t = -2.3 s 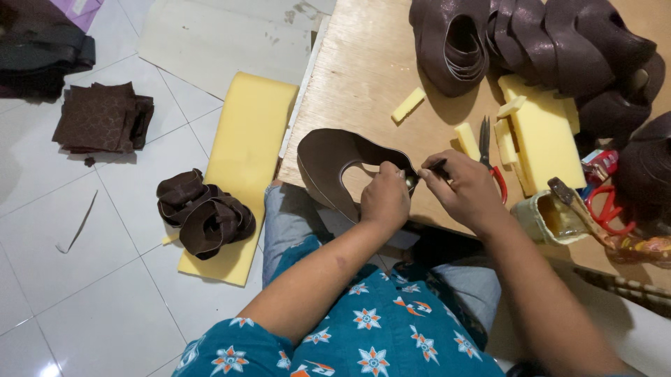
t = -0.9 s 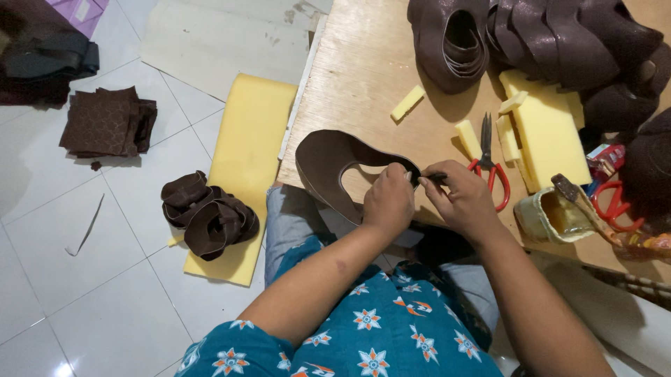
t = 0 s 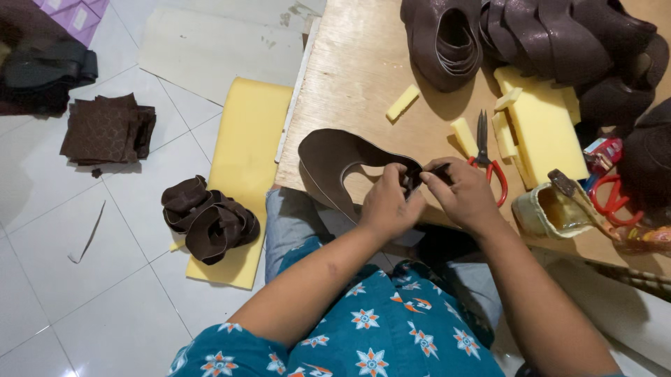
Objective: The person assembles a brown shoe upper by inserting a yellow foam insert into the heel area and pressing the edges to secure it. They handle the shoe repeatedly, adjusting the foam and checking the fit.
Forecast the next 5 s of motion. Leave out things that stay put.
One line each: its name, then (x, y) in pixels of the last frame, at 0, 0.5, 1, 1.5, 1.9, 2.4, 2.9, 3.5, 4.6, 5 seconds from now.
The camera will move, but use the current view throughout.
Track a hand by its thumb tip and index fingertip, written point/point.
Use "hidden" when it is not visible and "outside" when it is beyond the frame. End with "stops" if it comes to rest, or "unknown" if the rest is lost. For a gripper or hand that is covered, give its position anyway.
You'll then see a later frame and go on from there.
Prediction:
brown leather shoe upper: (342, 168) (348, 163) (353, 162) (384, 195) (383, 224) (386, 230) (382, 240) (377, 239) (373, 241) (338, 159)
thin black stick tool: (435, 172) (441, 171) (455, 151) stops
left hand: (418, 192)/(402, 171) (417, 206)/(410, 192) (421, 210)/(414, 191) (392, 142)/(383, 116) (366, 170)/(373, 162) (364, 186)/(363, 185) (364, 189)/(365, 187) (364, 186)/(369, 182) (383, 194)/(380, 179) (408, 143)/(409, 134)
right hand: (425, 177)/(429, 170) (431, 165)/(451, 148) (417, 171)/(421, 166) (404, 148)/(409, 121) (403, 171)/(400, 156) (403, 178)/(403, 174) (400, 197)/(400, 189) (396, 186)/(396, 180) (402, 187)/(401, 177) (419, 172)/(425, 164)

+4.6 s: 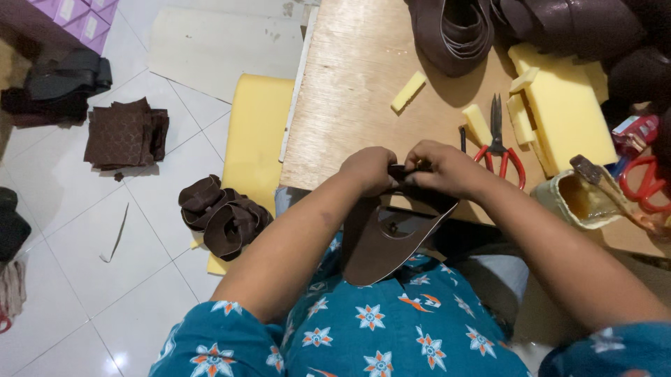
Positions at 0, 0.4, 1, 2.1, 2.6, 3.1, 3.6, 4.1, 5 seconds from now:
brown leather shoe upper: (386, 235) (346, 154) (358, 123) (349, 143) (342, 147) (348, 149) (351, 150) stops
thin black stick tool: (462, 141) (462, 141) (462, 141) (462, 141) (462, 141) (462, 141) (462, 141) (462, 141) (467, 159)
left hand: (394, 186)/(391, 171) (417, 134)/(417, 124) (417, 156)/(408, 157) (411, 156)/(402, 156) (406, 161)/(397, 157) (409, 163)/(400, 163) (413, 167)/(404, 165) (417, 170)/(410, 168) (418, 168)/(412, 166)
right hand: (414, 179)/(412, 169) (431, 162)/(438, 153) (428, 179)/(420, 170) (426, 183)/(421, 162) (415, 171)/(412, 165) (418, 180)/(418, 174) (432, 179)/(427, 172) (432, 185)/(424, 179) (465, 143)/(472, 130)

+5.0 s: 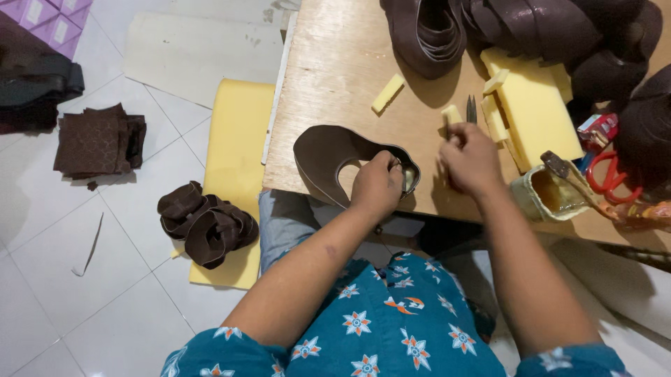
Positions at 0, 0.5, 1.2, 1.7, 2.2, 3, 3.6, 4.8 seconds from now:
brown leather shoe upper: (338, 156) (339, 156) (342, 158) (343, 159) (344, 157) (343, 158) (373, 147) (406, 174)
thin black stick tool: (447, 157) (437, 174) (435, 170) (443, 176) (443, 177) (442, 172) hidden (429, 145)
left hand: (400, 168)/(394, 167) (403, 164)/(399, 166) (408, 169)/(402, 172) (406, 170)/(399, 172) (417, 176)/(408, 172) (411, 179)/(400, 158) (411, 160)/(414, 154) (401, 168)/(397, 154)
right hand: (444, 144)/(450, 131) (428, 178)/(430, 171) (424, 176)/(427, 165) (434, 180)/(440, 170) (430, 182)/(434, 172) (431, 164)/(448, 152) (431, 159)/(412, 156) (432, 174)/(407, 153)

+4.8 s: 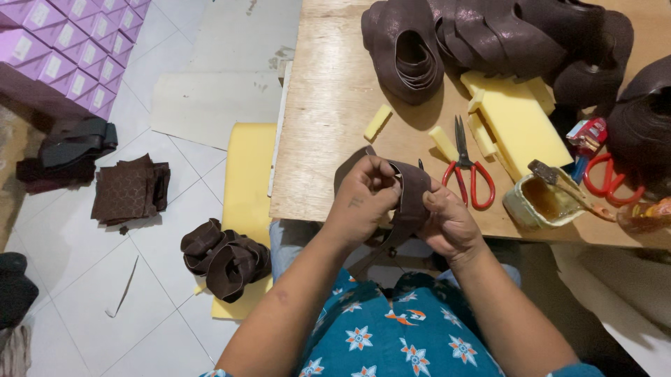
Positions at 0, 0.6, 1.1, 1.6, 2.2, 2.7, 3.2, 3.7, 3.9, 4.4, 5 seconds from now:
brown leather shoe upper: (404, 194) (404, 190) (407, 188) (381, 171) (409, 112) (429, 208) (404, 158) (403, 161) (380, 152) (346, 141) (339, 174)
left hand: (398, 188)/(393, 176) (399, 187)/(405, 191) (394, 189)/(399, 198) (418, 204)/(419, 205) (411, 185)/(400, 164) (387, 171)/(388, 162) (379, 161)/(378, 163) (365, 163)/(364, 153) (364, 164)/(365, 165) (363, 170)/(367, 172) (288, 151)/(285, 152)
right hand: (429, 191)/(404, 174) (433, 190)/(406, 172) (429, 202)/(401, 178) (442, 205)/(415, 178) (402, 201)/(396, 176) (411, 195)/(411, 184) (397, 173)/(387, 168) (393, 184)/(416, 148) (388, 203)/(395, 171) (412, 177)/(399, 180) (419, 177)/(414, 182)

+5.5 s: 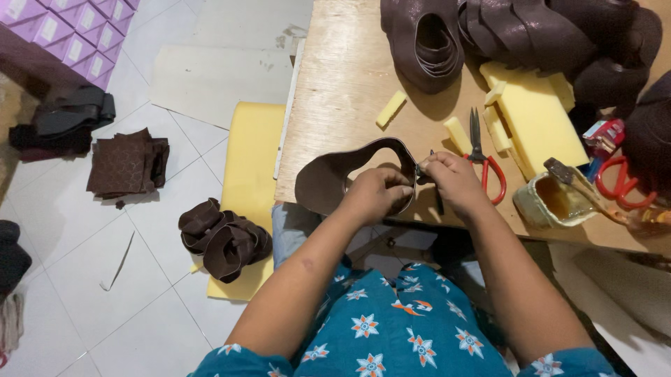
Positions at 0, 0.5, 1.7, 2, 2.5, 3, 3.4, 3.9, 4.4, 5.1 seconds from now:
brown leather shoe upper: (341, 176) (340, 198) (343, 205) (347, 209) (359, 216) (367, 220) (370, 222) (369, 220) (374, 215) (380, 212)
thin black stick tool: (436, 188) (436, 188) (428, 165) (432, 164) (430, 166) (390, 183) (403, 188) (410, 190) (423, 189) (427, 189)
left hand: (409, 192)/(404, 189) (395, 175)/(392, 182) (395, 181)/(386, 182) (396, 182)/(394, 186) (405, 185)/(405, 188) (416, 186)/(414, 189) (414, 185)/(416, 193) (414, 183)/(413, 191) (411, 189)/(414, 198) (412, 188)/(412, 193)
right hand: (426, 165)/(421, 171) (417, 177)/(426, 170) (430, 178)/(439, 174) (432, 193)/(447, 179) (449, 177)/(455, 170) (445, 188)/(449, 182) (441, 190)/(445, 183) (442, 197)/(442, 188) (441, 195)/(442, 186) (439, 196)/(437, 186)

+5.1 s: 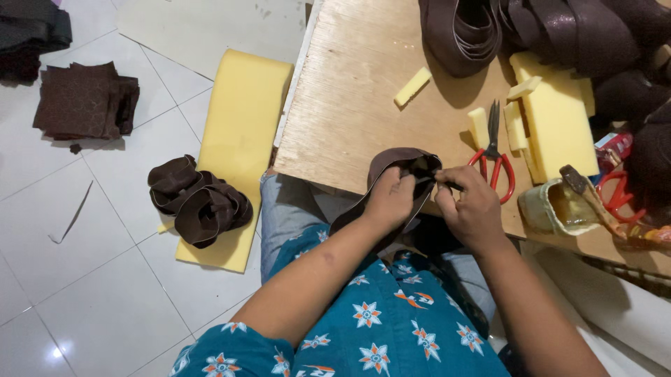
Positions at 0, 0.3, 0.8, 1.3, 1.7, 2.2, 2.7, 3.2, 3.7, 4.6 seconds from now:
brown leather shoe upper: (372, 194) (390, 209) (404, 213) (390, 208) (386, 210) (388, 211) (398, 213) (404, 219) stops
thin black stick tool: (447, 183) (424, 177) (443, 181) (453, 155) (445, 163) (448, 163) (453, 157) (429, 133) stops
left hand: (409, 174)/(408, 178) (404, 166)/(403, 170) (415, 171)/(414, 164) (416, 139)/(421, 131) (409, 148)/(411, 147) (407, 148)/(408, 147) (396, 146)/(396, 141) (392, 155)/(389, 147) (391, 158)/(390, 152) (391, 163)/(394, 153)
right hand: (441, 186)/(440, 177) (439, 196)/(433, 185) (438, 182)/(442, 173) (443, 160)/(445, 149) (427, 167)/(431, 157) (429, 162)/(437, 154) (444, 151)/(457, 137) (412, 163)/(424, 142) (413, 166)/(412, 155) (412, 164)/(412, 154)

